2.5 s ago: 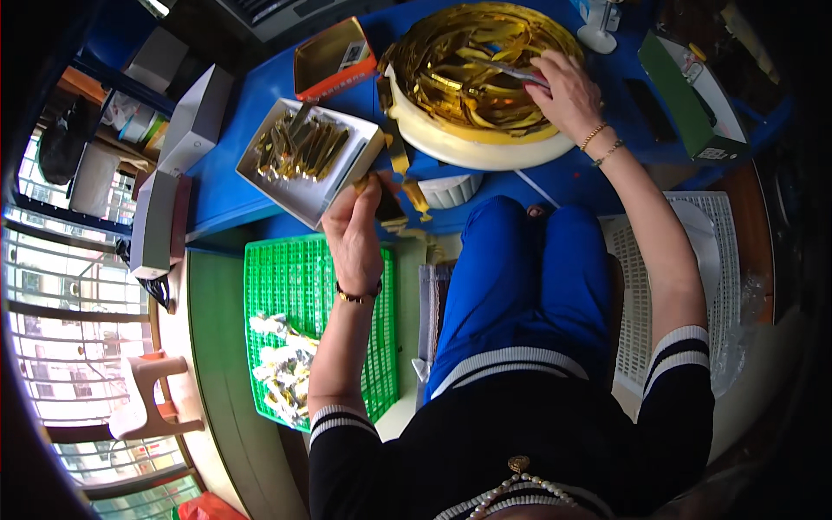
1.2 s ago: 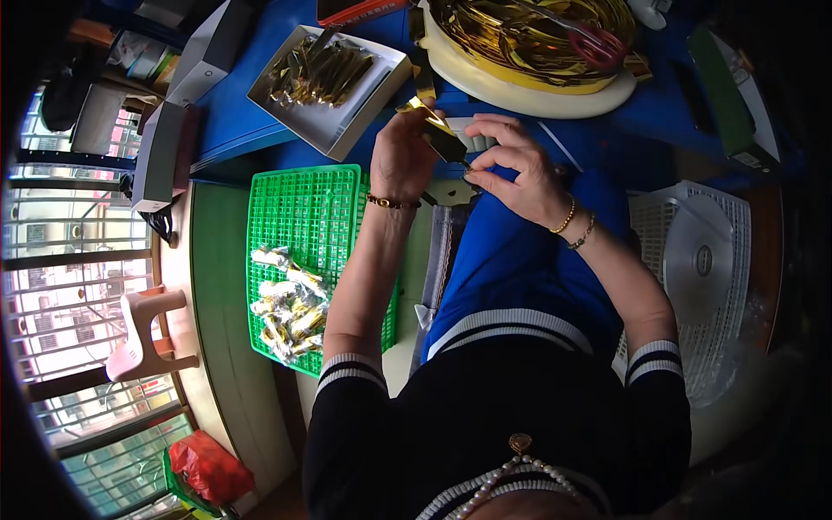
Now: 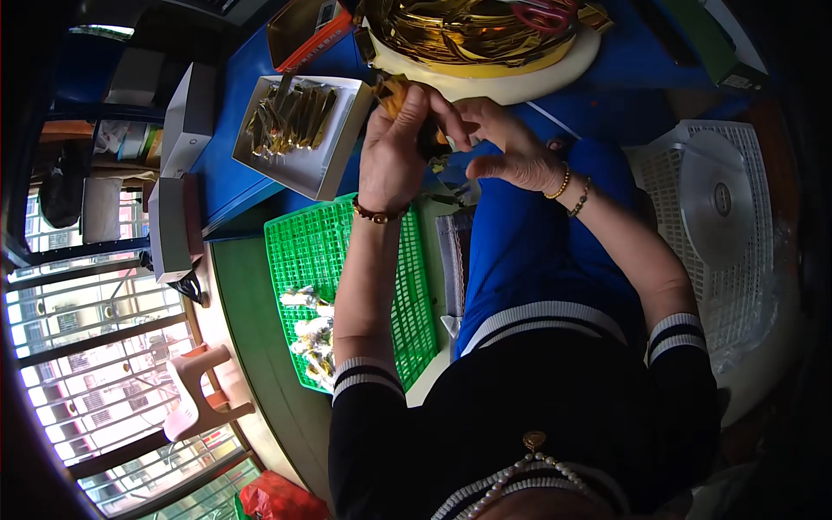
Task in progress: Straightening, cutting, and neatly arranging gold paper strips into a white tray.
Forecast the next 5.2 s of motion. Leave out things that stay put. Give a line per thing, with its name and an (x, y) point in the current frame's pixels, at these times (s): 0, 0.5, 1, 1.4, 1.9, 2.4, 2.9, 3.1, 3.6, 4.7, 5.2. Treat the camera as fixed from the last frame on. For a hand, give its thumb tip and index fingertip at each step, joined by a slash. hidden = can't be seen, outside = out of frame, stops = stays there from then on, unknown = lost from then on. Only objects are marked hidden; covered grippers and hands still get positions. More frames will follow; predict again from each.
folded gold paper strip: (413, 110) (356, 135) (443, 133) (454, 148) (388, 113) (367, 141) (452, 136) (448, 131) (403, 150) (414, 124) (482, 144)
left hand: (411, 84)/(447, 116) (256, 53)/(292, 46) (443, 134)/(473, 111) (489, 166)/(490, 145) (378, 79)/(409, 106) (272, 71)/(319, 78) (452, 130)/(486, 131) (475, 128)/(485, 141) (299, 73)/(339, 80) (421, 106)/(449, 117) (480, 144)/(506, 132)
right hand: (473, 175)/(448, 111) (448, 210)/(452, 200) (456, 133)/(457, 126) (464, 144)/(460, 128) (454, 204)/(440, 147) (452, 211)/(454, 202) (462, 125)/(457, 121) (463, 122)/(453, 98) (462, 211)/(463, 200) (479, 190)/(469, 154) (532, 81)/(481, 119)

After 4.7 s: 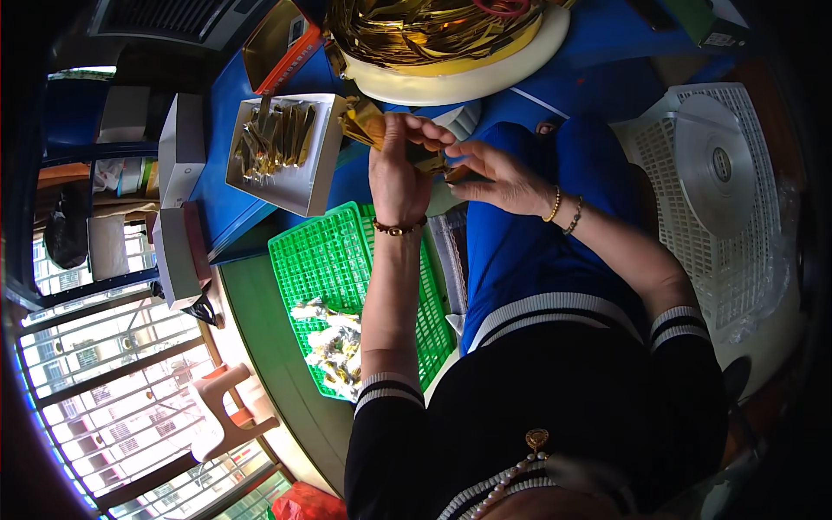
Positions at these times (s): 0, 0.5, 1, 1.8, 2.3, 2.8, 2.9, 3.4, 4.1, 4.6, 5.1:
folded gold paper strip: (383, 133) (452, 143) (464, 158) (491, 198) (488, 202) (489, 196) (488, 196) (477, 191) (481, 198) (479, 199) (466, 177)
left hand: (387, 114)/(416, 121) (448, 144)/(477, 126) (473, 145)/(491, 171) (494, 184)/(503, 187) (491, 181)/(500, 179) (496, 183)/(501, 183) (498, 184)/(501, 180) (486, 192)/(484, 172) (493, 192)/(495, 188) (485, 188)/(491, 196) (471, 183)/(474, 185)
right hand: (457, 189)/(445, 154) (493, 71)/(450, 118) (475, 143)/(463, 117) (486, 165)/(468, 138) (486, 190)/(473, 177) (491, 170)/(485, 159) (492, 170)/(488, 162) (489, 179)/(493, 179) (488, 185)/(498, 185) (492, 179)/(507, 180) (480, 177)/(494, 169)

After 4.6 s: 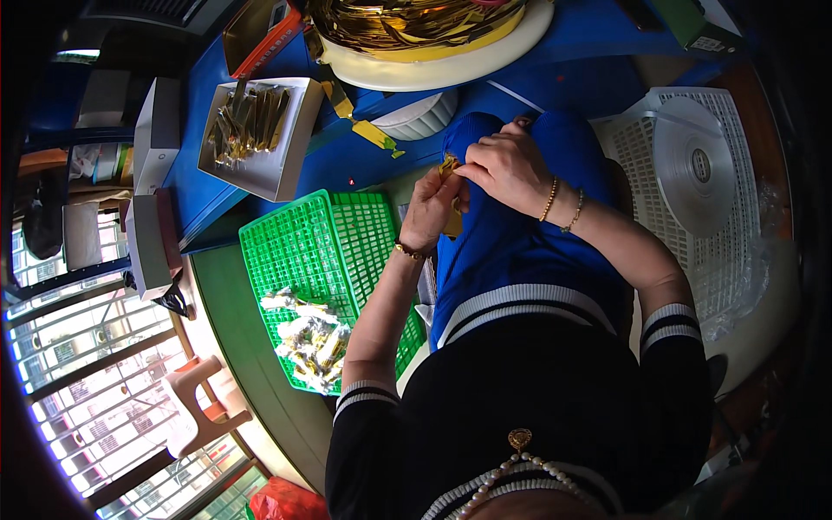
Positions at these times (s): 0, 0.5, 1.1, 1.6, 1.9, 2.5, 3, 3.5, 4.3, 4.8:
folded gold paper strip: (451, 186) (439, 163) (465, 210) (460, 189) (469, 180) (440, 172) (425, 155) (452, 167) (426, 130) (433, 146)
left hand: (458, 175)/(464, 184) (444, 170)/(447, 172) (469, 209)/(458, 164) (469, 174)/(477, 180) (472, 179)/(478, 185) (425, 147)/(442, 145) (424, 146)/(439, 143) (420, 136)/(442, 125) (357, 115)/(350, 105) (296, 145)/(295, 144)
right hand: (465, 166)/(481, 167) (453, 163)/(468, 156) (467, 174)/(476, 167) (474, 170)/(476, 158) (475, 163)/(475, 151) (459, 191)/(463, 158) (460, 186)/(460, 191) (461, 174)/(461, 181) (441, 152)/(448, 145) (448, 166)/(458, 162)

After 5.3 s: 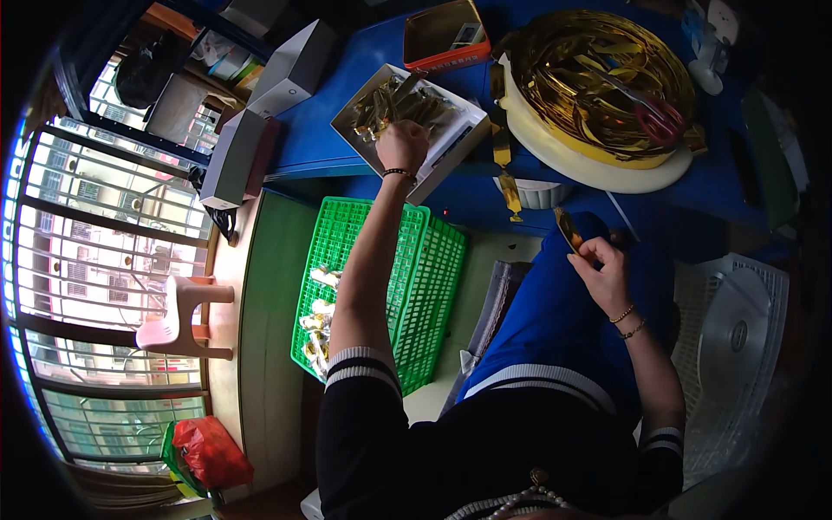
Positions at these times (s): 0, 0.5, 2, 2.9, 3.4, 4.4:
folded gold paper strip: (569, 233) (566, 255) (587, 269) (568, 261) (556, 262) (537, 238)
clear plastic sleeve: hidden (552, 279) (559, 235) (531, 211) (530, 225) (534, 233)
left hand: (419, 131)/(418, 132) (548, 266)/(548, 272) (555, 228)/(555, 237) (547, 208)/(563, 216) (548, 219)/(561, 227) (536, 219)/(558, 225)
right hand: (573, 256)/(582, 258) (576, 277)/(585, 276) (597, 289)/(606, 290) (572, 290)/(587, 267) (575, 285)/(574, 278) (566, 287)/(568, 269)

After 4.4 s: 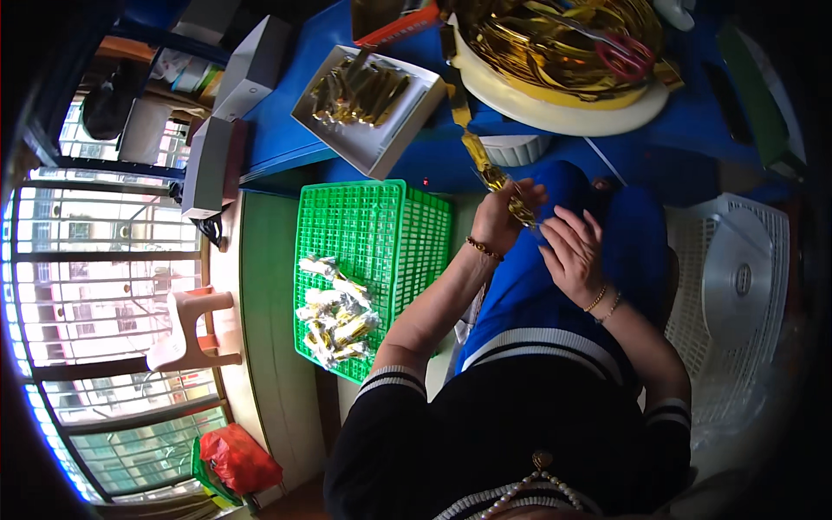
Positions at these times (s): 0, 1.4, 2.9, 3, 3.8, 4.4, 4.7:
folded gold paper strip: (511, 199) (339, 101) hidden hidden hidden hidden hidden
white cardboard tray: (368, 109) (362, 141) (532, 235) (531, 230) (553, 225) (570, 242) (570, 242)
clear plastic sleeve: (507, 194) (339, 101) hidden hidden hidden hidden hidden
bunch of packaged gold strips: (368, 95) (368, 95) (368, 95) (368, 95) (368, 95) (575, 234) (574, 228)
left hand: (506, 179)/(531, 182) (341, 193)/(349, 194) (465, 262)/(465, 248) (469, 256)/(469, 241) (497, 266)/(500, 252) (525, 251)/(534, 242) (552, 256)/(569, 243)
right hand: (547, 246)/(546, 227) (580, 258)/(577, 240) (595, 266)/(599, 253) (600, 262)/(605, 249) (551, 282)/(558, 271) (585, 276)/(594, 263) (592, 277)/(604, 271)

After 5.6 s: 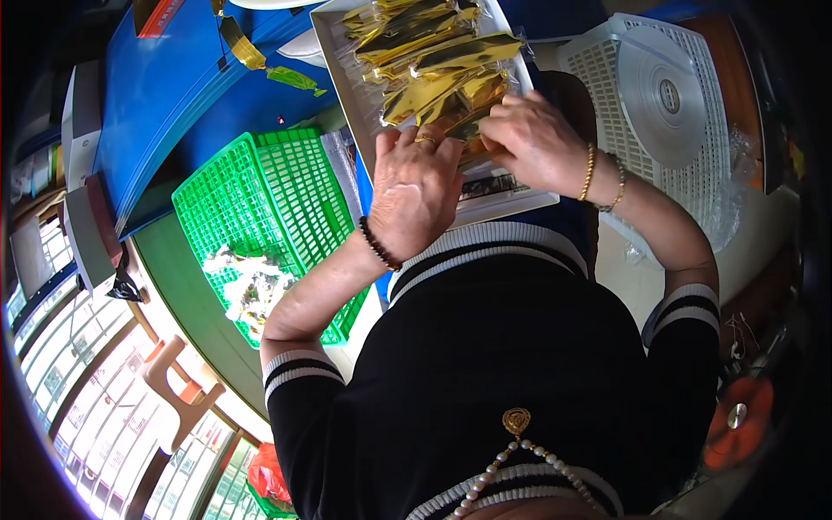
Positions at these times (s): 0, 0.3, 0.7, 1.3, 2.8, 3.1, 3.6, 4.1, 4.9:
bunch of packaged gold strips: (442, 91) (435, 75) (427, 74) (401, 79) (413, 83) (421, 83) (424, 79) (425, 57) (415, 66)
left hand: (456, 176)/(457, 156) (455, 180)/(457, 165) (456, 184)/(462, 167) (456, 183)/(461, 173) (449, 183)/(451, 152) (447, 185)/(453, 160) (450, 200)/(454, 173) (444, 172)/(446, 148) (451, 169)/(451, 126)
right hand: (502, 153)/(500, 147) (492, 143)/(499, 129) (478, 57)/(473, 37) (445, 89)/(444, 83) (485, 161)/(475, 142) (484, 132)/(480, 119) (488, 135)/(497, 124) (476, 127)/(477, 121) (427, 31)/(425, 18)

